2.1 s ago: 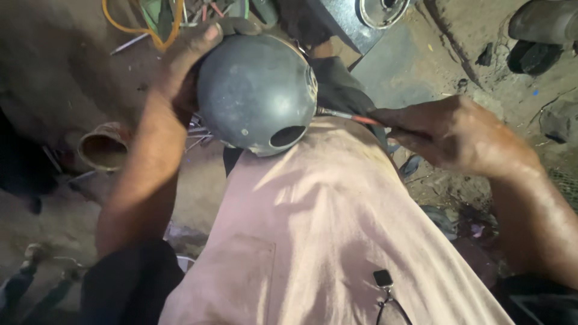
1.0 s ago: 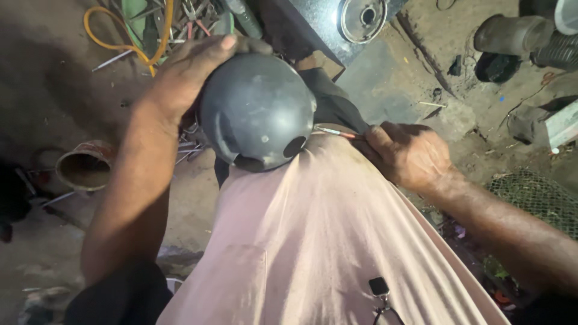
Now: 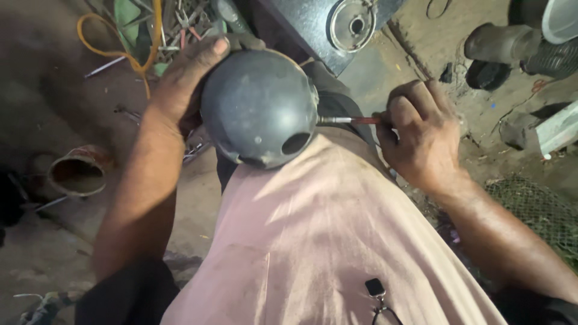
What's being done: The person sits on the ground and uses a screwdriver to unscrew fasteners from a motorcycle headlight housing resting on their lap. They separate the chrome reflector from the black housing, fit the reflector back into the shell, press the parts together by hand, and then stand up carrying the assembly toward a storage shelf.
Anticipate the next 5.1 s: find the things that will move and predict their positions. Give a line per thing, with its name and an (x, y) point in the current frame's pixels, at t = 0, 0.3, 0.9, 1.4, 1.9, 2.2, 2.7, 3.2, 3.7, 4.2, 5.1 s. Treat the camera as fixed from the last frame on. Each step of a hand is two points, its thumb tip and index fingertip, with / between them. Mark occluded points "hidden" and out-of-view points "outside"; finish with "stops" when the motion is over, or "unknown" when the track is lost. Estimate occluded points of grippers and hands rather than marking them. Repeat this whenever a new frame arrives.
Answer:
black dome headlight housing: (259, 108) (281, 97) (305, 89) (304, 70) (333, 54) (336, 52) (336, 51) (325, 60) (288, 90) (279, 107) (279, 118)
chrome headlight reflector: hidden hidden hidden hidden outside outside outside outside (287, 28) (282, 48) (278, 63)
red-handled screwdriver: (366, 120) (377, 109) (378, 69) (393, 46) (411, 21) (417, 23) (425, 18) (433, 37) (411, 70) (394, 106) (387, 105)
left hand: (220, 46)/(250, 50) (244, 33)/(265, 35) (250, 51)/(266, 41) (232, 46)/(259, 35) (272, 11)/outside (275, 10)/outside (273, 14)/(291, 0) (255, 28)/(277, 12) (224, 67)/(243, 44) (216, 75)/(242, 58) (213, 93)/(236, 73)
right hand: (378, 120)/(388, 114) (380, 122)/(390, 110) (360, 66)/(355, 80) (371, 19)/(365, 27) (389, 6)/(386, 31) (394, 8)/(394, 34) (397, 3)/(395, 23) (391, 29)/(395, 25) (358, 79)/(356, 64) (350, 105)/(346, 89) (351, 95)/(351, 92)

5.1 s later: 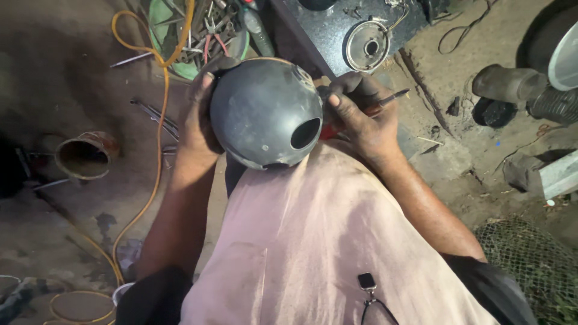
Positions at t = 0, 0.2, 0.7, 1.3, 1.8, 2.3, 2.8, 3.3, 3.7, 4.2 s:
black dome headlight housing: (266, 113) (268, 114) (268, 111) (257, 105) (249, 107) (250, 105) (309, 86) (326, 83) (364, 91) (367, 94)
chrome headlight reflector: (269, 60) (270, 61) (272, 56) (258, 48) (253, 49) (222, 55) (260, 81) (257, 81) (259, 72) (262, 91)
red-handled screwdriver: (370, 110) (373, 110) (372, 109) (362, 101) (319, 119) hidden hidden hidden hidden hidden
left hand: (203, 79)/(229, 65) (206, 81)/(229, 66) (204, 75)/(230, 63) (187, 71)/(215, 56) (183, 76)/(208, 60) (174, 109)/(206, 76) (243, 81)/(280, 68) (231, 75)/(286, 25) (235, 101)/(276, 12) (256, 115)/(278, 25)
right hand: (335, 96)/(337, 95) (333, 101)/(334, 95) (333, 100)/(334, 93) (320, 89)/(318, 81) (323, 87)/(320, 80) (303, 125)/(310, 75) (330, 80)/(335, 80) (358, 74)/(363, 60) (387, 72)/(414, 44) (363, 50)/(366, 35)

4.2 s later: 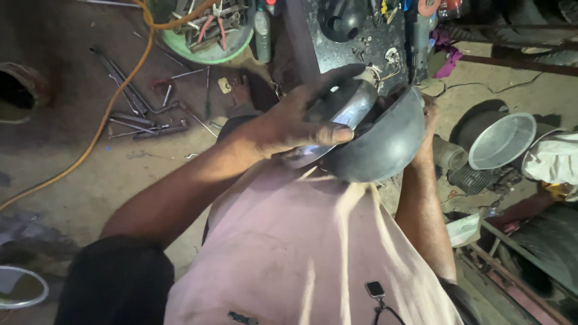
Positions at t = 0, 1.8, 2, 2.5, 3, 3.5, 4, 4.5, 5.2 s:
black dome headlight housing: (381, 140) (403, 164) (402, 134) (385, 116) (388, 142) (397, 166) (407, 186) (403, 184) (389, 176)
chrome headlight reflector: (336, 117) (316, 135) (297, 183) (299, 188) (264, 155) (291, 142) (322, 129) (368, 132) (339, 137)
red-handled screwdriver: hidden hidden hidden hidden hidden hidden (478, 145) (455, 141) (435, 131)
left hand: (343, 139)/(357, 67) (344, 87)/(342, 70) (362, 98)/(344, 136) (361, 113)/(334, 140) (293, 58)/(302, 113) (268, 121)/(299, 116) (288, 149)/(325, 85) (339, 170)/(357, 94) (317, 148)/(353, 100)
right hand: (390, 106)/(394, 95) (409, 134)/(409, 127) (397, 102)/(399, 97) (397, 89)/(395, 83) (404, 110)/(399, 102) (419, 148)/(407, 133) (451, 165)/(432, 145) (440, 162)/(416, 141) (407, 150)/(395, 130)

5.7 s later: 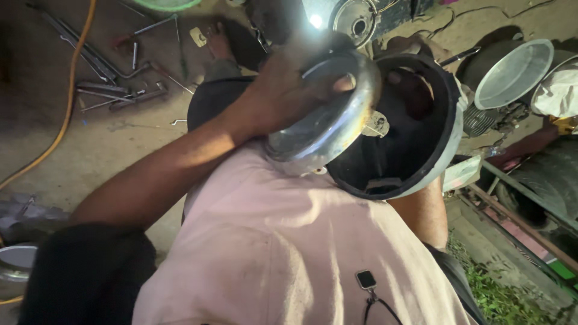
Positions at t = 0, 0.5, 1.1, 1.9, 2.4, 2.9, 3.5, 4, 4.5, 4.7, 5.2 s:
black dome headlight housing: (402, 126) (395, 126) (389, 121) (413, 117) (416, 101) (418, 110) (401, 110) (388, 159) (388, 158) (391, 158) (391, 130)
chrome headlight reflector: (325, 113) (252, 78) (278, 93) (355, 100) (362, 72) (370, 85) (364, 94) (356, 130) (352, 131) (351, 135) (361, 117)
red-handled screwdriver: (454, 59) (457, 65) (452, 59) (458, 42) (470, 23) (465, 41) (446, 33) (477, 114) (477, 130) (478, 132) (403, 109)
left hand: (359, 83)/(356, 34) (264, 10)/(290, 9) (281, 29)/(325, 29) (360, 8)/(388, 47) outside/(405, 32) (366, 5)/(402, 31) (368, 6)/(388, 29) (384, 96)/(416, 42) (354, 100)/(391, 48) (362, 112)/(399, 54) (409, 74)/(423, 18)
right hand: (403, 86)/(402, 64) (408, 103)/(426, 65) (404, 70)/(412, 35) (407, 56)/(417, 33) (445, 43)/(438, 27) (433, 59)/(427, 34) (417, 46)/(418, 27) (410, 97)/(421, 95) (417, 101)/(422, 85) (414, 99)/(425, 86) (427, 62)/(438, 50)

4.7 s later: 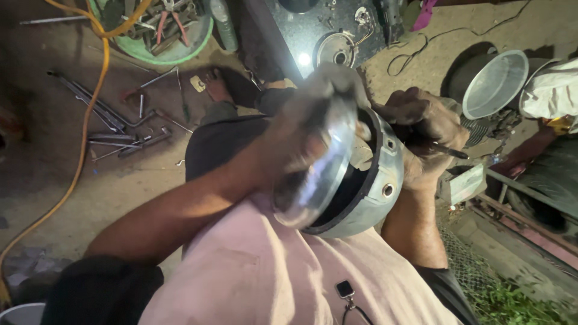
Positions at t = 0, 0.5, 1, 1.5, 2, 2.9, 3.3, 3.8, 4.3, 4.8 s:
black dome headlight housing: (366, 179) (367, 154) (349, 80) (330, 83) (352, 93) (340, 86) (337, 80) (336, 73) (305, 71) (269, 94)
chrome headlight reflector: (318, 162) (329, 146) (316, 82) (285, 79) (299, 88) (300, 90) (283, 83) (282, 87) (292, 66) (301, 44)
red-handled screwdriver: (438, 148) (376, 133) (340, 125) (343, 125) (338, 144) (350, 127) (352, 128) (348, 128) (354, 118) (348, 134)
left hand: (318, 143)/(353, 90) (358, 107)/(369, 59) (310, 27)/(329, 35) (291, 27)/(323, 47) (285, 26)/(330, 59) (312, 76)/(322, 66) (303, 78)/(292, 44) (284, 63)/(282, 45) (240, 48)/(265, 35) (261, 99)/(265, 71)
right hand: (376, 125)/(386, 113) (387, 92)/(396, 80) (312, 71)/(313, 66) (326, 84)/(326, 79) (325, 91)/(325, 85) (337, 87)/(336, 80) (346, 74)/(341, 76) (353, 67)/(348, 72) (346, 66)/(343, 71) (306, 140)/(330, 133)

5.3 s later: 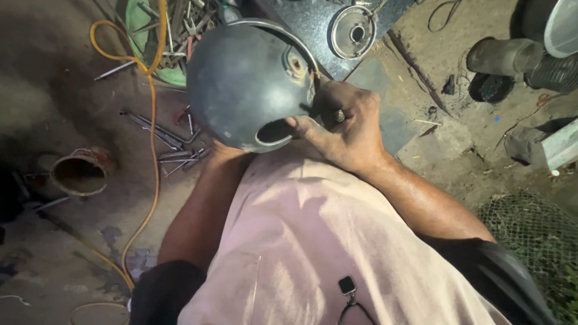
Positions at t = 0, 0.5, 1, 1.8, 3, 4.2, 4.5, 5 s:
black dome headlight housing: (250, 88) (258, 103) (260, 110) (265, 110) (294, 90) (369, 29) (361, 35) (318, 61)
chrome headlight reflector: (282, 32) (287, 50) (286, 57) (278, 53) hidden (263, 72) (274, 70) (280, 81)
red-handled screwdriver: (340, 116) (344, 105) (341, 108) (347, 103) (354, 114) (365, 103) (354, 110) (347, 115)
left hand: (237, 93)/(254, 65) (200, 94)/(222, 64) (192, 80)/(222, 68) (209, 78)/(246, 56) (239, 83)/(277, 71) (212, 56)/(246, 30) (229, 42)/(248, 13) (256, 58)/(259, 17)
right hand: (290, 122)/(316, 112) (297, 133)/(309, 84) (298, 140)/(311, 90) (305, 132)/(324, 104) (324, 107)/(332, 105) (404, 18)/(377, 45) (390, 30)/(358, 49) (351, 53)/(341, 74)

